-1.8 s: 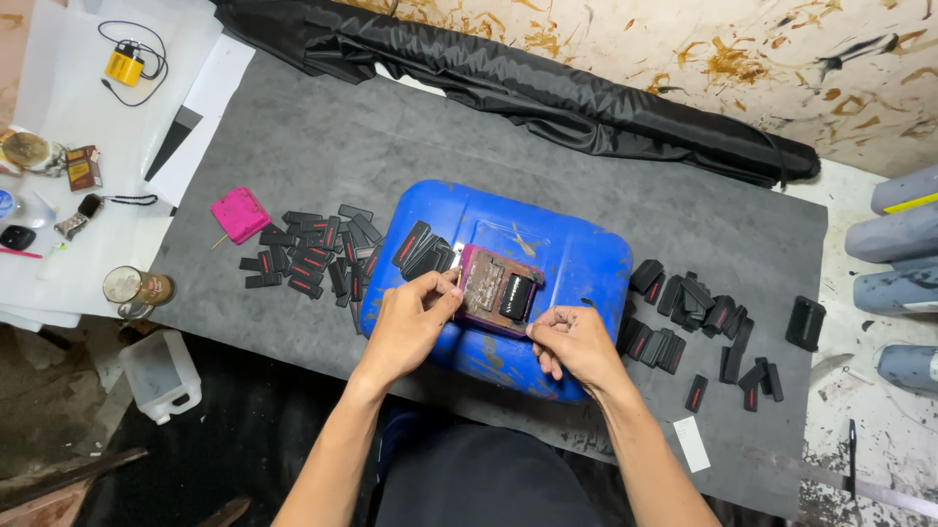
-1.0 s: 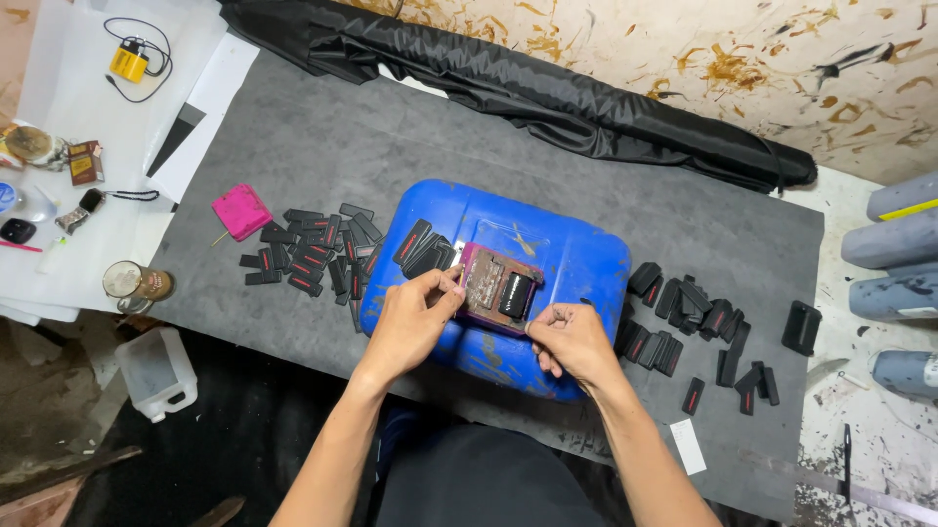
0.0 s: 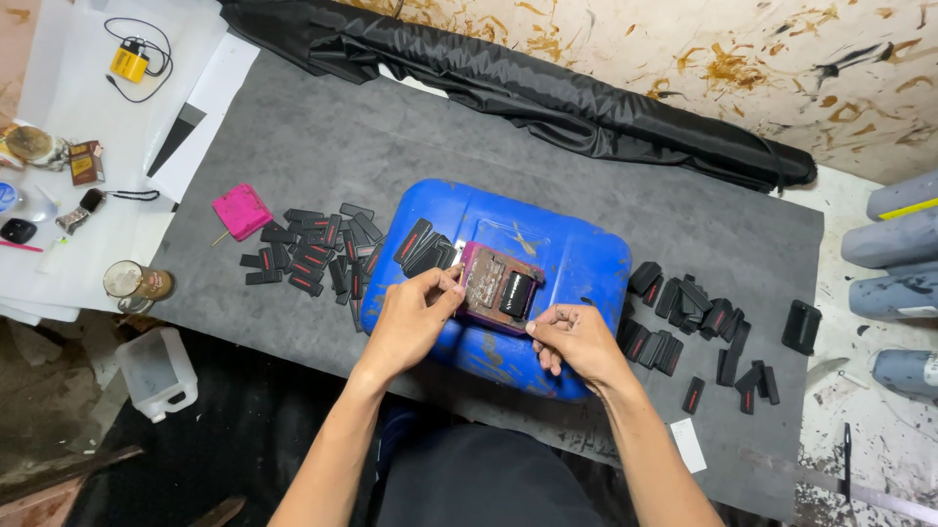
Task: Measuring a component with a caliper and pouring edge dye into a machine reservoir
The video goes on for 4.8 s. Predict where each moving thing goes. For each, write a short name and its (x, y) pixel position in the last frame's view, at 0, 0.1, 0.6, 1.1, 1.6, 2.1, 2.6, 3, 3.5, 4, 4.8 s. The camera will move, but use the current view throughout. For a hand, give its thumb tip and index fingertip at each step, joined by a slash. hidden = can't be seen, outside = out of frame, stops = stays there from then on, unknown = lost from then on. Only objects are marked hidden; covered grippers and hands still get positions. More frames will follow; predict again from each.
thin wooden stick: (511, 324) (511, 323) (512, 324) (512, 324) (511, 324) (512, 324) (550, 321) (523, 351) (525, 304) (528, 307) (543, 311)
left hand: (460, 291)/(459, 303) (460, 291)/(461, 303) (460, 292)/(461, 303) (460, 293)/(461, 305) (462, 294)/(461, 307) (462, 295)/(462, 305) (473, 309)/(477, 318) (518, 360)/(519, 351) (452, 309)/(456, 299) (441, 316)/(447, 306) (430, 318)/(437, 310)
right hand: (531, 330)/(532, 335) (532, 329)/(531, 334) (530, 328)/(530, 334) (530, 328)/(531, 335) (531, 328)/(532, 338) (530, 330)/(531, 342) (560, 322)/(551, 318) (525, 356)/(529, 357) (530, 301)/(527, 304) (537, 305)/(532, 307) (545, 303)/(539, 307)

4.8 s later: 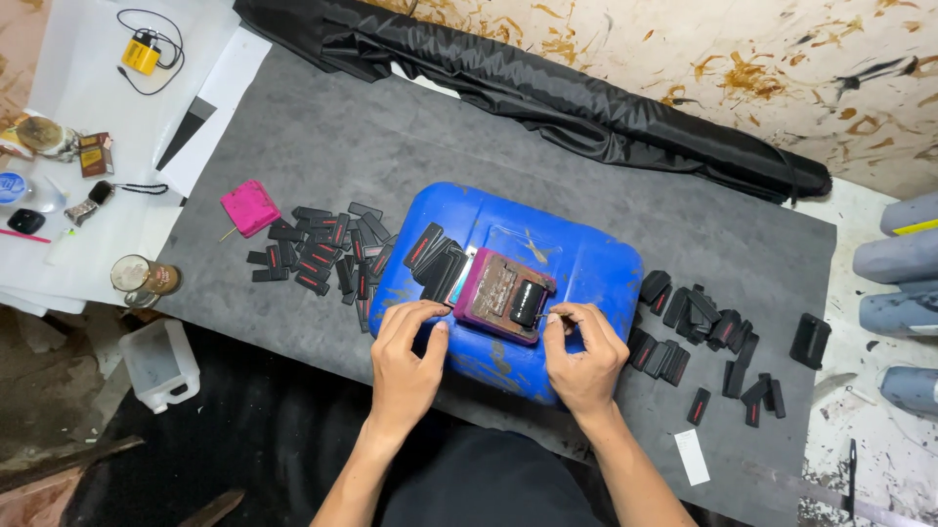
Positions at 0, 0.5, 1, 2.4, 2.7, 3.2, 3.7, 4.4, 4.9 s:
thin wooden stick: (554, 318) (559, 318) (566, 323) (576, 317) (587, 288) (589, 311) (542, 375) (564, 430) (559, 421)
left hand: (440, 321)/(448, 314) (434, 324)/(442, 316) (427, 327)/(434, 318) (436, 322)/(442, 313) (467, 324)/(460, 292) (447, 325)/(447, 304) (447, 355)/(454, 348) (395, 382)/(405, 380) (381, 385)/(392, 385)
right hand: (557, 310)/(551, 314) (558, 310)/(552, 315) (575, 320)/(567, 318) (575, 313)/(571, 311) (593, 287)/(587, 289) (596, 310)/(591, 309) (547, 364)/(552, 378) (576, 424)/(571, 443) (559, 419)/(552, 432)

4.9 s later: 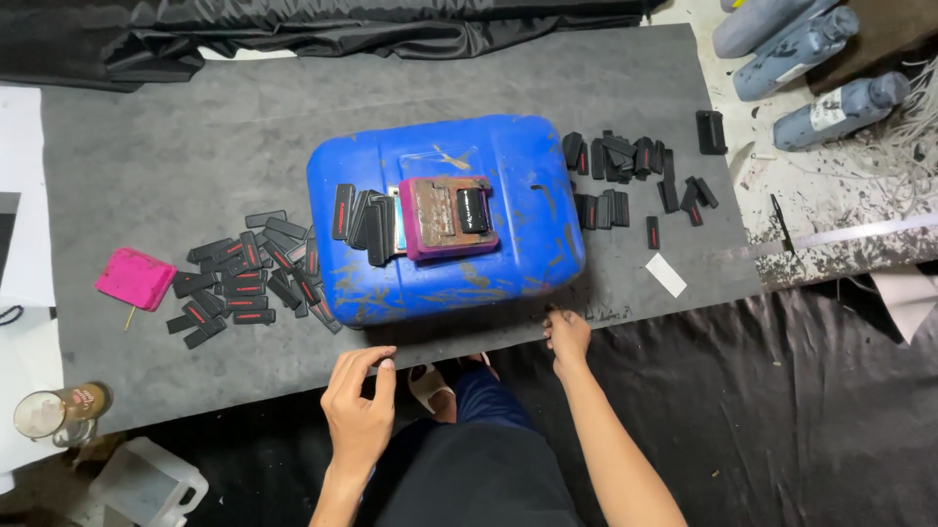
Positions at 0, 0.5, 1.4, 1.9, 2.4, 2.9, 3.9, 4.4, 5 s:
black tag with red lettering: (343, 212) (343, 212) (343, 212) (343, 212) (333, 222) (474, 278) (480, 193) (495, 191) (482, 197)
left hand: (383, 360)/(393, 355) (384, 370)/(394, 364) (291, 328)/(297, 323) (343, 202)/(326, 181) (335, 206)/(336, 194) (445, 287)/(436, 279) (391, 318)/(385, 310) (386, 306)/(381, 298) (379, 310)/(374, 300)
right hand: (550, 308)/(551, 321) (559, 300)/(554, 318) (421, 328)/(418, 326) (355, 301)/(353, 299) (406, 288)/(406, 286) (481, 290)/(480, 267) (482, 199)/(484, 198) (499, 195)/(502, 198) (488, 200)/(491, 196)

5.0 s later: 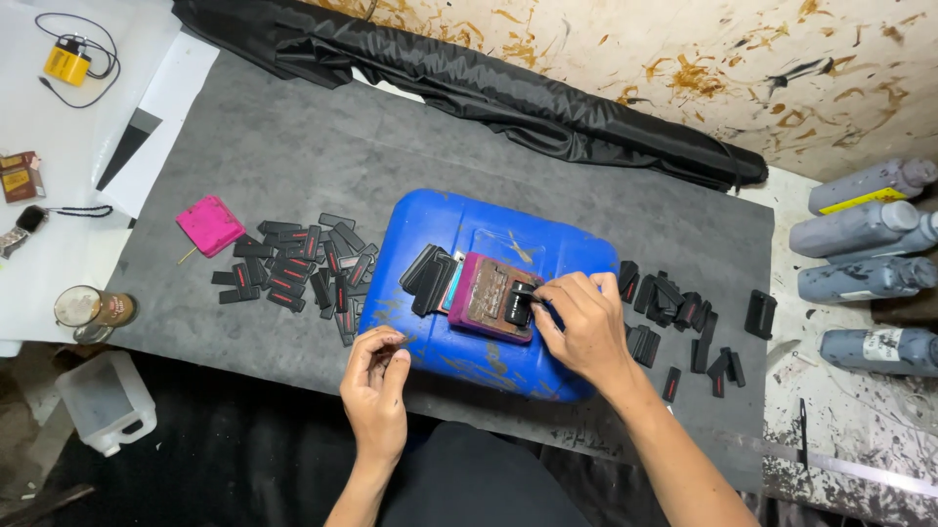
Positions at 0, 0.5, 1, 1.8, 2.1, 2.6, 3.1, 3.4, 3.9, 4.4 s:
black tag with red lettering: (533, 297) (541, 302) (554, 308) (556, 392) (554, 383) (547, 289) (543, 290) (546, 291) (544, 289) (531, 290)
left hand: (400, 353)/(400, 342) (397, 351)/(397, 342) (398, 351)/(399, 342) (530, 397)/(528, 389) (528, 391)/(527, 383) (447, 370)/(449, 347) (433, 374)/(436, 354) (437, 374)/(439, 354) (429, 371)/(432, 352) (425, 372)/(428, 352)
right hand: (537, 300)/(541, 298) (553, 304)/(559, 305) (566, 309)/(577, 316) (561, 395)/(572, 395) (541, 388)/(547, 387) (537, 289)/(545, 290) (534, 290)/(540, 291) (542, 294)/(549, 293) (545, 295)/(552, 289) (540, 290)/(545, 293)

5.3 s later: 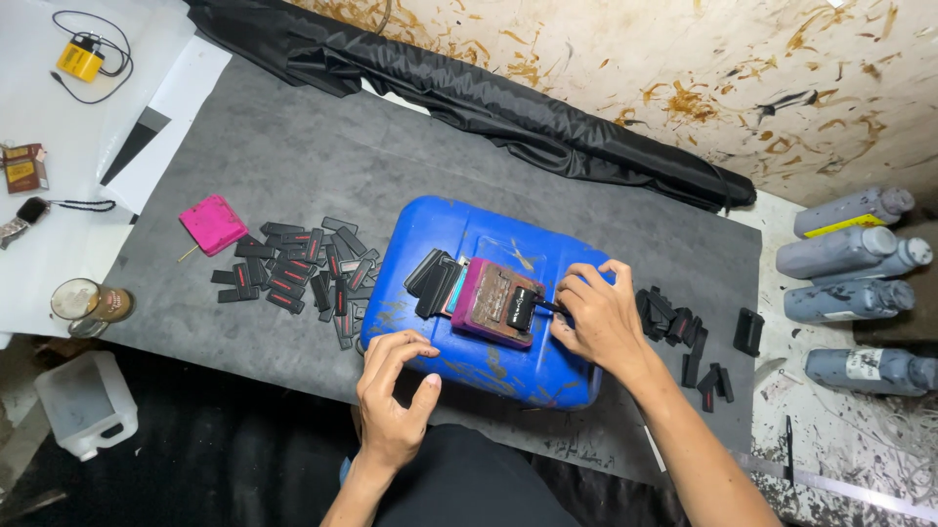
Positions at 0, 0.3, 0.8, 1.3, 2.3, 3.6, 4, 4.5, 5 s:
black tag with red lettering: (550, 306) (549, 307) (613, 346) (589, 377) (634, 444) outside outside outside outside
left hand: (433, 373)/(435, 357) (429, 374)/(432, 355) (469, 357)/(476, 341) (588, 389)/(587, 364) (609, 435)/(615, 432) outside outside outside outside
right hand: (558, 310)/(566, 306) (561, 312)/(570, 308) (615, 359)/(605, 359) (574, 387)/(576, 385) (644, 447)/(653, 446) outside outside outside outside

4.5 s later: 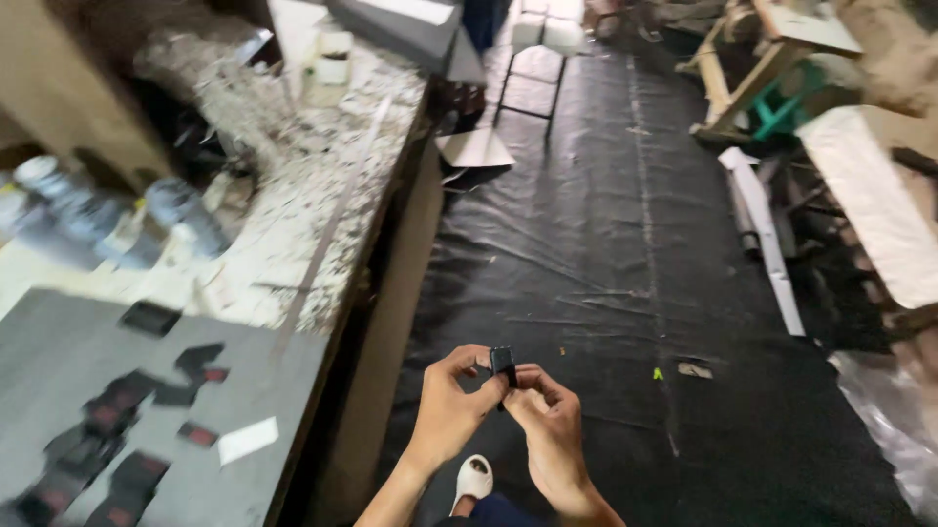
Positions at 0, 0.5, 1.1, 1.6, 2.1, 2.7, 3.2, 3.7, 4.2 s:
black tag with red lettering: (501, 369) (659, 281) (892, 97) outside outside outside outside outside outside
left hand: (502, 376)/(503, 374) (648, 248)/(655, 247) outside outside outside outside outside outside outside
right hand: (503, 389)/(503, 389) (655, 293)/(649, 292) (879, 112)/(875, 117) outside outside outside outside outside outside

